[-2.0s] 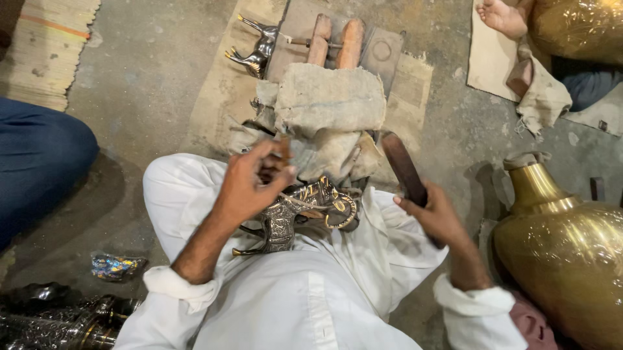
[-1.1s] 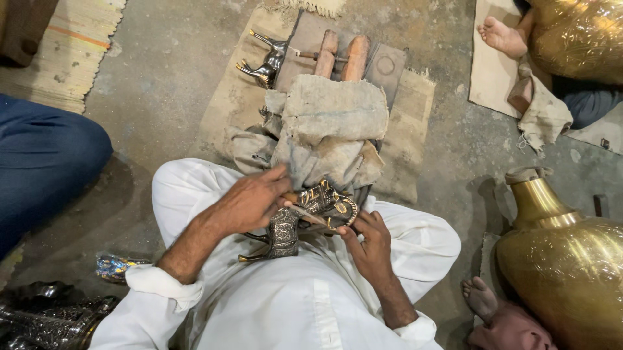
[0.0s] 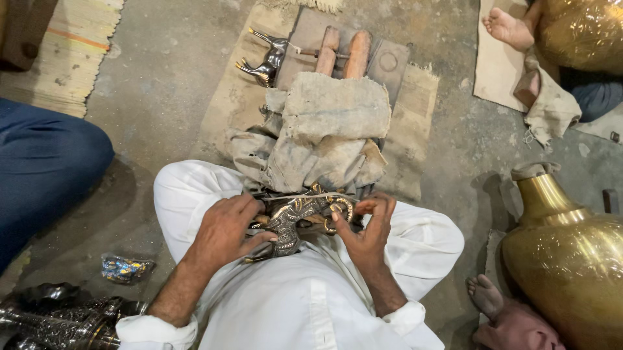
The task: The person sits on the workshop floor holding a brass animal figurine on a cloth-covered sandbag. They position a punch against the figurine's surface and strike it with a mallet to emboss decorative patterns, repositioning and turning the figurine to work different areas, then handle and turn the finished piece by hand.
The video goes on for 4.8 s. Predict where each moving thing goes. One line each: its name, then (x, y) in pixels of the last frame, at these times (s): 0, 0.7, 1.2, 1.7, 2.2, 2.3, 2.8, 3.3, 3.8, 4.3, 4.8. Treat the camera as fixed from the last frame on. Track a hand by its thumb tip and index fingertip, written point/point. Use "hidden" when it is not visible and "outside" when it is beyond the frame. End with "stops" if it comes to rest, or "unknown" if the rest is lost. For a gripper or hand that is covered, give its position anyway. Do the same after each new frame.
engraved black and brass horned animal figurine: (288, 220) (283, 210) (306, 178) (318, 163) (327, 158) (331, 155) (332, 153) (333, 143) (336, 162) stops
small brown punch: (257, 220) (261, 200) (330, 143) (293, 114) (278, 112) (288, 103) (274, 106) (264, 88) (270, 109) (334, 126) (360, 147)
thin beige cord: (307, 196) (305, 183) (333, 182) (364, 180) stops
left hand: (276, 237)/(258, 211) (271, 220)/(251, 198) (301, 166)/(314, 132) (306, 116)/(293, 97) (294, 110)/(281, 121) (305, 99)/(291, 109) (294, 104)/(277, 109) (284, 96)/(266, 86) (285, 127)/(283, 113) (341, 148)/(337, 131) (359, 160)/(361, 137)
right hand: (338, 213)/(360, 203) (336, 191)/(338, 185) (320, 209)/(340, 190) (338, 191)/(337, 187) (329, 195)/(340, 188) (330, 194)/(346, 186) (334, 193)/(353, 172) (334, 181)/(352, 166) (385, 190)/(388, 184) (365, 167)/(353, 167) (403, 158)/(383, 161)

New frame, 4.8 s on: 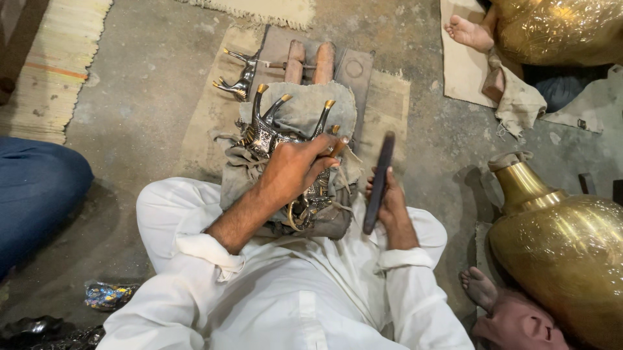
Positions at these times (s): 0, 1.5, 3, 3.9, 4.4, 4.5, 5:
small brown punch: (337, 150) (340, 149) (335, 152) (331, 156) (325, 157) stops
long dark wooden mallet stick: (379, 183) (415, 163) (427, 151) (440, 156) (440, 154) (438, 140) (434, 140)
left hand: (337, 162)/(337, 140) (335, 165)/(336, 146) (318, 167)/(332, 145) (320, 169)/(328, 149) (319, 170)/(325, 149) (319, 169)/(325, 148) (304, 172)/(319, 150)
right hand: (384, 160)/(366, 165) (405, 183)/(417, 171) (434, 160)/(435, 140) (431, 158)/(428, 140) (433, 157)/(425, 139) (428, 154)/(428, 134) (423, 154)/(421, 133)

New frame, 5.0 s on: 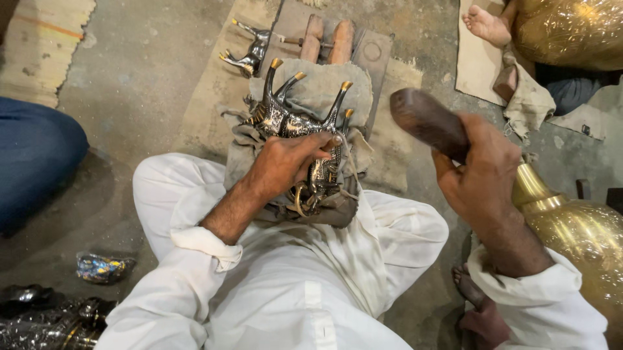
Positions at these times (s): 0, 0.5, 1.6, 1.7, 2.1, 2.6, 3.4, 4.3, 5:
small brown punch: (333, 143) (329, 147) (340, 117) (339, 117) (344, 124) (343, 124) (343, 129) (341, 135) (347, 104)
long dark wooden mallet stick: (451, 134) (435, 138) (439, 123) (455, 111) (449, 133) (452, 116) (455, 119) (447, 134) (413, 150)
left hand: (309, 157)/(328, 136) (311, 156)/(325, 141) (337, 136)/(337, 112) (337, 137)/(336, 113) (335, 140)/(336, 121) (339, 141)/(338, 121) (339, 145)/(340, 124) (336, 153)/(336, 132) (344, 128)/(344, 100)
right hand: (437, 148)/(438, 126) (436, 144)/(438, 123) (432, 129)/(441, 98) (433, 129)/(443, 96) (440, 141)/(437, 112) (441, 127)/(444, 103) (443, 128)/(451, 107) (445, 139)/(447, 117) (398, 172)/(401, 155)

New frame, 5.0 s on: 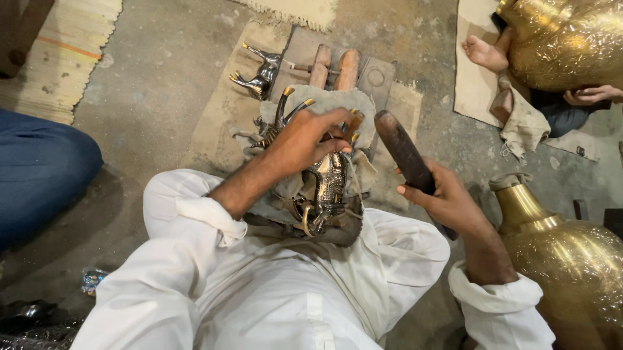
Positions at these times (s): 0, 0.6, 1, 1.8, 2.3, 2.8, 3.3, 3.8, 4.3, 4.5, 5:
small brown punch: (352, 126) (358, 140) (358, 138) (356, 139) (352, 138) (349, 140) (345, 142) (345, 144) (343, 148) (344, 153) (265, 125)
long dark wooden mallet stick: (415, 170) (451, 153) (457, 136) (448, 138) (450, 127) (448, 129) (444, 137) (459, 136) (466, 143) (460, 146) (412, 197)
left hand: (349, 149)/(349, 123) (351, 157)/(352, 134) (351, 156)/(352, 132) (349, 157)/(345, 137) (348, 156)/(340, 140) (350, 159)/(341, 138) (348, 162)/(344, 137) (348, 160)/(339, 141) (348, 162)/(335, 147) (350, 164)/(336, 151) (284, 141)/(274, 125)
right hand: (400, 192)/(403, 175) (441, 159)/(445, 131) (444, 154)/(457, 132) (440, 151)/(453, 130) (443, 143)/(454, 126) (443, 144)/(453, 123) (435, 146)/(447, 125) (448, 141)/(450, 123) (453, 145)/(446, 126) (445, 145)/(449, 129) (424, 191)/(401, 190)

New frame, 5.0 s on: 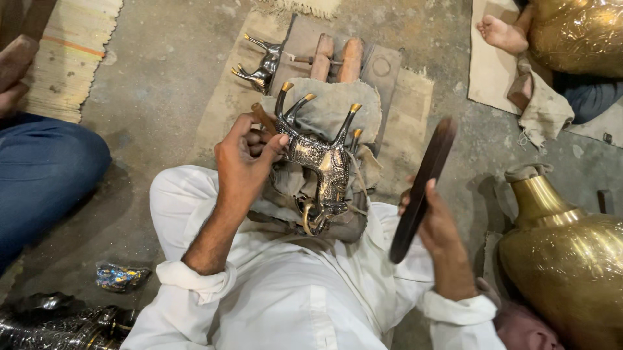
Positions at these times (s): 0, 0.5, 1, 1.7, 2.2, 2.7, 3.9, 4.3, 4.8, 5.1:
small brown punch: (266, 121) (280, 118) (288, 111) (290, 108) (291, 116) (291, 117) (295, 131) (294, 130) (296, 137) (296, 142)
long dark wooden mallet stick: (422, 191) (397, 210) (384, 122) (395, 70) (397, 60) (415, 62) (381, 63) (423, 77) (424, 88) (425, 95)
left hand: (285, 136)/(275, 120) (297, 128)/(283, 110) (306, 124)/(288, 109) (307, 125)/(289, 111) (307, 128)/(289, 114) (308, 130)/(292, 114) (305, 138)/(290, 121) (305, 142)/(290, 126) (305, 148)/(293, 134) (304, 150)/(290, 135)
right hand: (434, 184)/(409, 183) (390, 209)/(381, 200) (388, 142)/(387, 112) (384, 78)/(358, 54) (387, 65)/(369, 46) (397, 63)/(383, 53) (399, 82)/(392, 54) (406, 78)/(388, 70) (409, 89)/(389, 81) (409, 99)/(393, 90)

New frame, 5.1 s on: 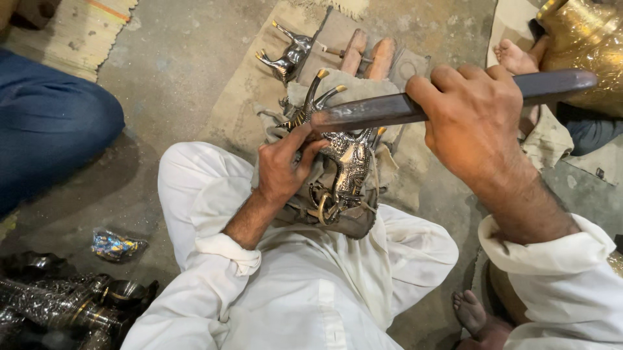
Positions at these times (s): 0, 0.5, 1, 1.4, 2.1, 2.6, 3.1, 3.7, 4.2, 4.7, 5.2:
small brown punch: (315, 132) (286, 121) (326, 94) (328, 101) (324, 106) (322, 105) (321, 109) (315, 113) (312, 116) (306, 128) (247, 93)
long dark wooden mallet stick: (453, 101) (414, 122) (419, 105) (443, 99) (446, 98) (444, 95) (425, 87) (426, 88) (425, 93) (444, 101) (404, 140)
left hand: (321, 141)/(311, 124) (304, 129)/(292, 114) (332, 110)/(321, 89) (332, 116)/(323, 97) (327, 118)/(321, 96) (327, 121)/(320, 98) (324, 122)/(317, 103) (320, 126)/(312, 108) (319, 131)/(307, 112) (317, 136)/(308, 124) (271, 102)/(256, 93)
right hand: (436, 103)/(421, 92) (424, 137)/(424, 118) (413, 122)/(425, 94) (436, 111)/(426, 76) (440, 102)/(429, 81) (431, 96)/(428, 76) (427, 101)/(424, 71) (422, 97)/(417, 71) (423, 106)/(413, 81) (421, 94)/(407, 85) (391, 171)/(401, 151)

